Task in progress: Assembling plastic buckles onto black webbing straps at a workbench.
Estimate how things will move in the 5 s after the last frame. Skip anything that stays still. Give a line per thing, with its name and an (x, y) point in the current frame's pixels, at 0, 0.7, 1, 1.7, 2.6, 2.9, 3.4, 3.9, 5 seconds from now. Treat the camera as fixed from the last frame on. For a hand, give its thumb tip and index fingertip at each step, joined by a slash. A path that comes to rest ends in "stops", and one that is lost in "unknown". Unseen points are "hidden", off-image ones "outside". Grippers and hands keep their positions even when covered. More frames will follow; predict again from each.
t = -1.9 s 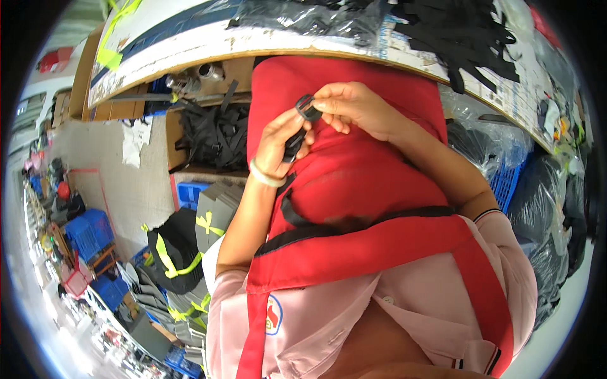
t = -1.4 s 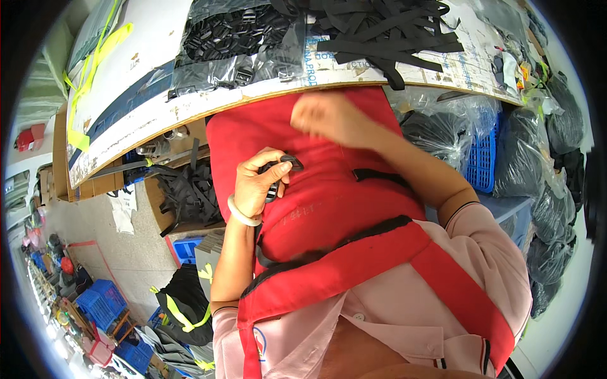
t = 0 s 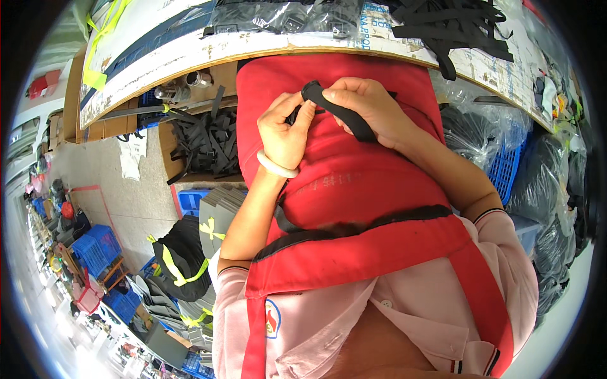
black webbing strap: (349, 117) (337, 122) (323, 101) (312, 101) hidden hidden hidden hidden hidden
black webbing strap: hidden hidden hidden hidden hidden hidden (427, 33) (407, 35) (356, 121)
black plastic buckle: hidden hidden hidden hidden hidden (300, 105) (310, 71) (318, 98) (315, 91)
handful of black plastic buckles: (292, 117) (299, 135) (300, 130) (303, 129) (285, 148) (284, 146) (308, 116) (303, 133) (292, 114)
left hand: (313, 104)/(312, 94) (306, 103)/(315, 101) (303, 92)/(310, 89) (308, 99)/(310, 90) (271, 112)/(283, 105) (291, 116)/(290, 95) (307, 79)/(314, 75) (314, 101)/(320, 106) (315, 106)/(309, 99)
right hand: (332, 93)/(328, 106) (327, 96)/(316, 98) (335, 99)/(329, 96) (323, 92)/(320, 85) (284, 129)/(285, 134) (309, 98)/(310, 111) (328, 80)/(324, 84) (410, 38)/(413, 31) (331, 91)/(327, 96)

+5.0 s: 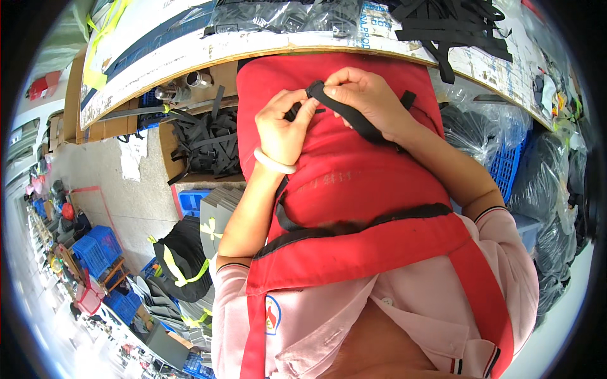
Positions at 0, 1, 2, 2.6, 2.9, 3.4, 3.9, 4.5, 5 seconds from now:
black webbing strap: (357, 119) (325, 109) hidden hidden hidden hidden hidden hidden hidden
black webbing strap: hidden hidden (404, 29) (388, 46) (388, 66) (338, 116) (320, 108) (311, 107) (269, 107)
black plastic buckle: hidden hidden hidden (296, 105) (304, 97) (308, 95) (306, 99) (305, 94) hidden
handful of black plastic buckles: (292, 113) (305, 134) (242, 150) (293, 141) (301, 138) (295, 122) (295, 135) (234, 165) (191, 190)
left hand: (315, 105)/(309, 98) (311, 97)/(312, 89) (231, 125)/(235, 121) (304, 108)/(301, 106) (311, 109)/(313, 101) (310, 109)/(308, 98) (297, 100)/(308, 101) (299, 106)/(302, 96) (178, 165)/(184, 154)
right hand: (331, 89)/(327, 95) (329, 100)/(338, 110) (413, 34)/(412, 25) (395, 53)/(395, 42) (324, 99)/(325, 100) (317, 83)/(311, 91) (319, 98)/(314, 94) (317, 88)/(311, 88) (371, 57)/(366, 50)

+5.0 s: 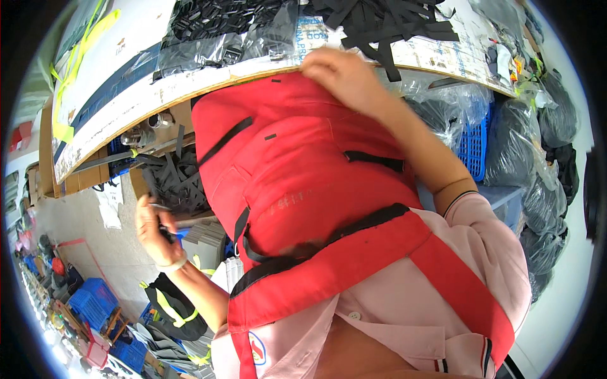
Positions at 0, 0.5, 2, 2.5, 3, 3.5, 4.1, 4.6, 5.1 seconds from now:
black webbing strap: hidden hidden (295, 148) (291, 140) (290, 135) (252, 125) (253, 154) hidden hidden
black plastic buckle: hidden (220, 156) (249, 126) (242, 124) (242, 120) (236, 124) (249, 144) hidden hidden
handful of black plastic buckles: (166, 233) hidden (232, 147) (228, 151) (233, 152) (239, 153) (184, 194) (158, 217) (239, 161)
left hand: (150, 211)/(154, 199) (222, 158)/(221, 143) (247, 134)/(246, 125) (244, 134)/(233, 120) (244, 135)/(232, 118) (232, 128)/(240, 122) (238, 149)/(243, 141) (149, 209)/(143, 200) (225, 137)/(240, 140)
right hand: (310, 74)/(305, 67) (375, 17)/(369, 9) (254, 133)/(258, 142) (253, 119)/(255, 133) (248, 114)/(241, 121) (253, 125)/(251, 119) (254, 131)/(256, 139) (372, 36)/(377, 33) (316, 75)/(315, 74)

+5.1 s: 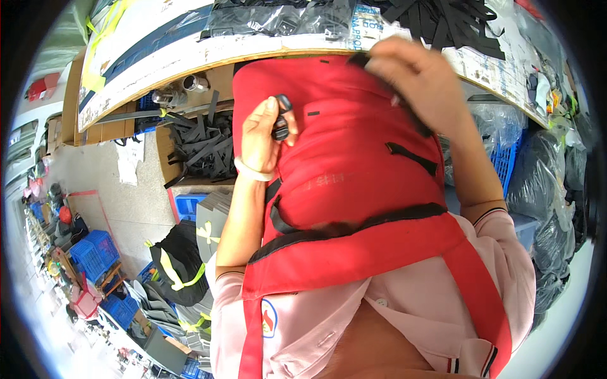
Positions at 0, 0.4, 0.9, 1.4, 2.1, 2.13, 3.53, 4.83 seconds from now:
black webbing strap: (403, 102) (344, 126) (343, 127) (310, 105) (299, 102) (299, 101) hidden hidden
black webbing strap: hidden hidden hidden hidden hidden hidden (334, 130) (289, 92)
black plastic buckle: (283, 103) (289, 113) (292, 115) (291, 92) (295, 97) (294, 97) hidden hidden
handful of black plastic buckles: (280, 129) (284, 144) (295, 143) (284, 132) hidden hidden hidden hidden
left hand: (271, 102)/(285, 108) (274, 104)/(291, 122) (292, 110)/(303, 122) (289, 100)/(294, 95) (291, 106)/(290, 96) (290, 107)/(289, 97) (296, 111)/(301, 103) (298, 119)/(298, 110)
right hand: (378, 59)/(376, 59) (313, 107)/(314, 112) (304, 105)/(296, 104) (314, 98)/(314, 92) (308, 100)/(306, 92) (309, 98)/(306, 94) (320, 110)/(319, 119) (309, 103)/(305, 98)

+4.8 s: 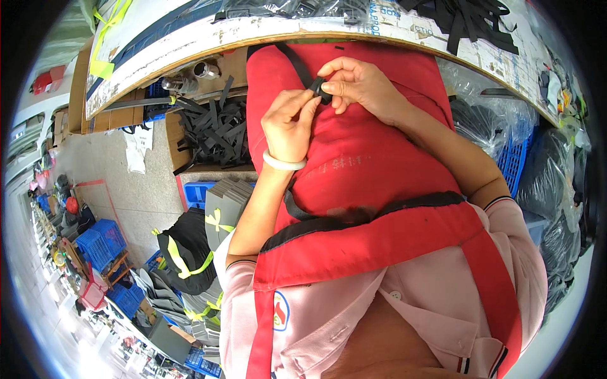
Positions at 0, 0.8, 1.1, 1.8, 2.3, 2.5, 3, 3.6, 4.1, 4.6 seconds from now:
black webbing strap: (305, 75) (327, 95) (326, 100) (237, 126) hidden hidden hidden hidden hidden hidden
black plastic buckle: (318, 87) (319, 84) (322, 90) (193, 143) hidden hidden hidden hidden hidden hidden
black plastic buckle: hidden hidden hidden hidden hidden hidden hidden hidden (354, 58) (355, 81)
handful of black plastic buckles: hidden hidden hidden hidden hidden hidden outside (316, 42) (329, 89) (335, 87)
left hand: (315, 102)/(315, 93) (315, 90)/(314, 83) (314, 95)/(313, 85) (190, 153)/(187, 146) (239, 24)/(241, 20) outside outside (322, 15)/(333, 26) (316, 60)/(345, 69) (352, 83)/(356, 73)
right hand: (327, 85)/(322, 81) (331, 86)/(333, 83) (334, 85)/(330, 94) (331, 83)/(321, 76) (330, 95)/(323, 91) (329, 93)/(323, 90) (331, 92)/(323, 90) (355, 31)/(345, 28) (355, 51)/(346, 54) (360, 69)/(347, 73)

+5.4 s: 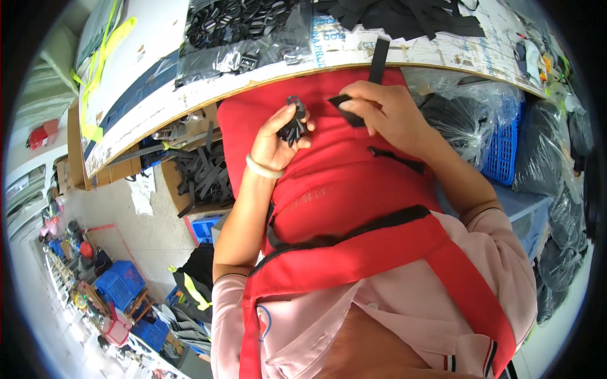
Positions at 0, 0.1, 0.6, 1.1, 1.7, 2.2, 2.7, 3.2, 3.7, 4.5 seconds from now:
black webbing strap: (376, 72) (345, 132) (331, 128) (325, 137) (304, 122) (307, 126) (303, 130) (301, 139) (297, 139) hidden
black plastic buckle: (296, 105) (302, 103) (305, 108) (300, 102) (298, 108) (296, 108) (295, 118) (294, 123) (290, 128) hidden
handful of black plastic buckles: (291, 131) (294, 133) (288, 125) (284, 126) (283, 139) (286, 143) (279, 143) (278, 150) (276, 154) (232, 199)
left hand: (291, 104)/(301, 108) (294, 106)/(304, 108) (308, 114)/(306, 105) (301, 113)/(298, 102) (280, 109)/(293, 120) (290, 115)/(289, 109) (293, 127)/(290, 119) (289, 132)/(287, 123) (286, 137)/(286, 128) (211, 180)/(232, 172)
right hand: (351, 103)/(348, 103) (332, 112)/(332, 116) (321, 100)/(320, 115) (319, 100)/(313, 114) (311, 108)/(307, 104) (311, 118)/(317, 119) (305, 121)/(317, 129) (302, 136)/(319, 142) (297, 126)/(308, 135) (262, 171)/(255, 167)

